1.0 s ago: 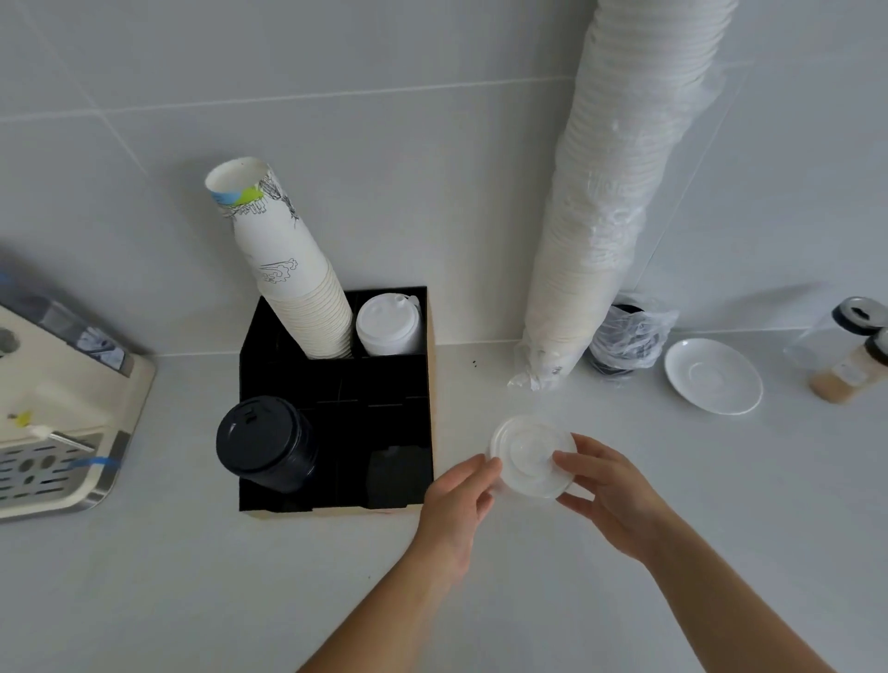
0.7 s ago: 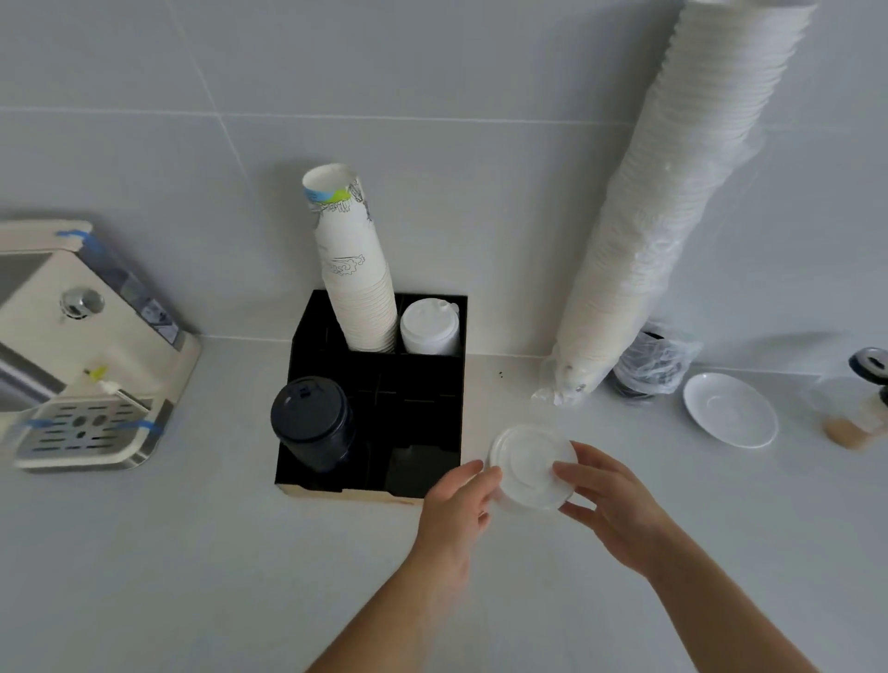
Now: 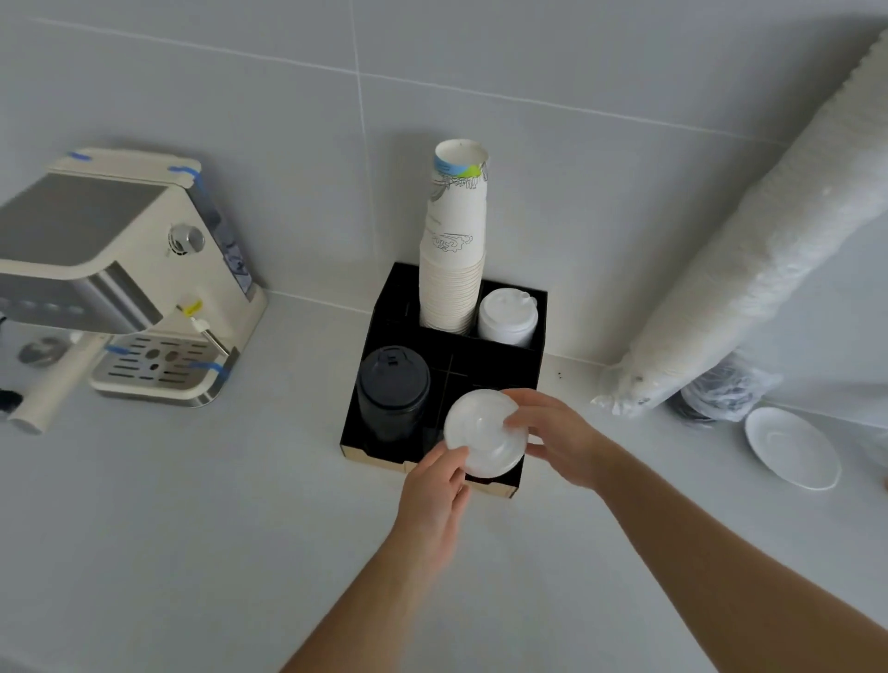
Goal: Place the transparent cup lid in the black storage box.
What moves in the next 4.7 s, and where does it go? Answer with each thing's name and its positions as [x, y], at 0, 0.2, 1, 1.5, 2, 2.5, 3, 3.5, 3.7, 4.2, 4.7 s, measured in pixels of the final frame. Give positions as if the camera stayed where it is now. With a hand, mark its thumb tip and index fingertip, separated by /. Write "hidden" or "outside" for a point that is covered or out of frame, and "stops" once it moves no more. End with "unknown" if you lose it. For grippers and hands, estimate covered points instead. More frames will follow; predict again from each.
left hand: [472, 460]/[475, 445] [466, 450]/[465, 437] [472, 430]/[437, 417] [470, 433]/[452, 430] [485, 422]/[472, 430] [487, 418]/[476, 429] [423, 453]/[415, 454] [361, 380]/[375, 380] [353, 365]/[377, 380] [376, 359]/[388, 381] [387, 366]/[390, 369]
right hand: [507, 426]/[489, 403] [501, 416]/[479, 398] [484, 414]/[481, 388] [516, 412]/[515, 394] [521, 431]/[522, 403] [520, 426]/[519, 402] [485, 393]/[488, 368] [404, 374]/[401, 347] [394, 362]/[391, 340] [418, 357]/[400, 346] [419, 362]/[424, 336]

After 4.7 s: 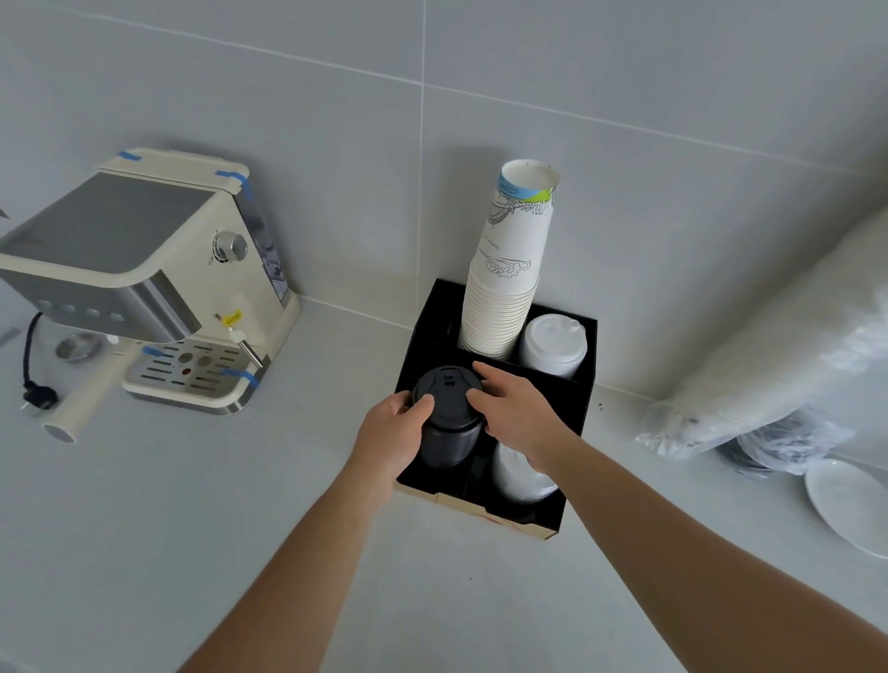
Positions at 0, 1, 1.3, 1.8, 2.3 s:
left hand: [431, 395]/[435, 399] [557, 347]/[538, 366] [553, 355]/[539, 365] [549, 359]/[536, 348] [568, 347]/[566, 354]
right hand: [465, 393]/[468, 361] [577, 354]/[586, 316] [566, 355]/[569, 317] [562, 357]/[572, 325] [582, 346]/[591, 317]

